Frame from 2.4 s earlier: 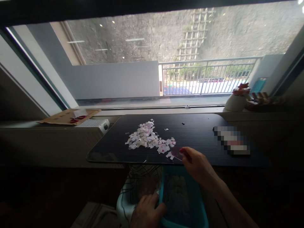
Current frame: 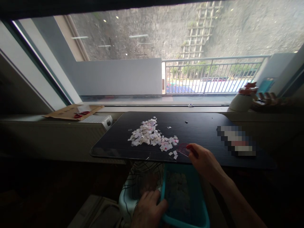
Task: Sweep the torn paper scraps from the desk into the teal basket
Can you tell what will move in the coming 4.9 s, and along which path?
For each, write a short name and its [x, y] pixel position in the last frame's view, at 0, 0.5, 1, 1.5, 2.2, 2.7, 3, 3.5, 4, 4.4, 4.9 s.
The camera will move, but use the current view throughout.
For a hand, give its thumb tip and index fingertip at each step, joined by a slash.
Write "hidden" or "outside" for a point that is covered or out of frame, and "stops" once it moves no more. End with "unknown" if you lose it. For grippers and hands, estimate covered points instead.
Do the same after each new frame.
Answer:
translucent pink plastic scraper: [183, 150] [181, 150] [186, 152] [186, 155] [190, 161] [182, 154] [182, 152] [178, 155] [173, 154] [178, 151] [182, 151]
teal plastic basket: [184, 195] [184, 196] [189, 196] [188, 197] [196, 200] [198, 199] [199, 200] [200, 200] [196, 199] [190, 197] [190, 198]
left hand: [164, 216]/[163, 210] [164, 217]/[164, 210] [164, 219]/[167, 212] [164, 218]/[167, 212] [174, 223]/[173, 215] [179, 227]/[177, 215] outside/[178, 215] [183, 226]/[181, 213] [178, 224]/[177, 213] [170, 224]/[168, 212] [168, 223]/[169, 213]
right hand: [191, 151]/[186, 148] [186, 152]/[181, 149] [196, 156]/[190, 153] [196, 159]/[189, 157] [199, 164]/[192, 162] [191, 155]/[185, 153] [189, 154]/[184, 153] [185, 158]/[179, 156] [181, 157]/[175, 155] [185, 154]/[179, 152] [191, 154]/[186, 152]

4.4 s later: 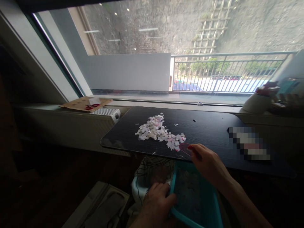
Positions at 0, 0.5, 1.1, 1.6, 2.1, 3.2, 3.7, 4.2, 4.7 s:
translucent pink plastic scraper: [185, 148] [190, 149] [195, 149] [193, 150] [189, 148] [196, 149] [188, 149] [183, 156] [175, 160]
left hand: [173, 218]/[172, 207] [172, 217]/[172, 207] [172, 216]/[172, 207] [171, 217]/[172, 207] [171, 215]/[173, 206] [172, 213]/[174, 206] [181, 217]/[179, 204] stops
right hand: [192, 152]/[187, 150] [199, 153]/[193, 151] [203, 153]/[198, 150] [202, 153]/[196, 150] [197, 153]/[191, 150] [207, 155]/[200, 152] [195, 156]/[189, 152] [191, 161]/[185, 159] [186, 165]/[179, 165]

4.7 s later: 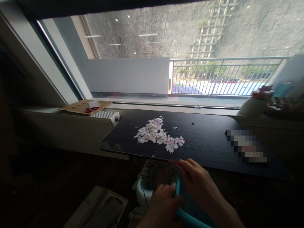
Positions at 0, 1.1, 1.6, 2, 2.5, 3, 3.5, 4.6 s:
translucent pink plastic scraper: [174, 163] [180, 143] [183, 144] [190, 152] [194, 152] [189, 154] [192, 154] [196, 154]
left hand: [182, 221]/[179, 208] [175, 220]/[173, 207] [173, 218]/[173, 208] [173, 217]/[173, 208] [171, 216]/[174, 209] [171, 216]/[174, 209] [177, 211]/[178, 203] [172, 216]/[174, 210]
right hand: [185, 168]/[178, 167] [187, 145]/[184, 143] [190, 145]/[187, 144] [196, 150]/[193, 148] [200, 154]/[196, 152] [198, 156]/[194, 153] [199, 156]/[196, 153] [201, 156]/[198, 153]

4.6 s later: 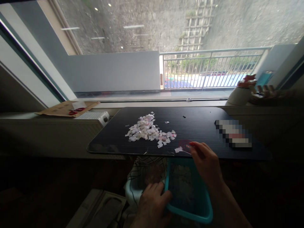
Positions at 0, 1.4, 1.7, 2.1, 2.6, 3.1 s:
translucent pink plastic scraper: [186, 147] [187, 146] [181, 141] [186, 144] stops

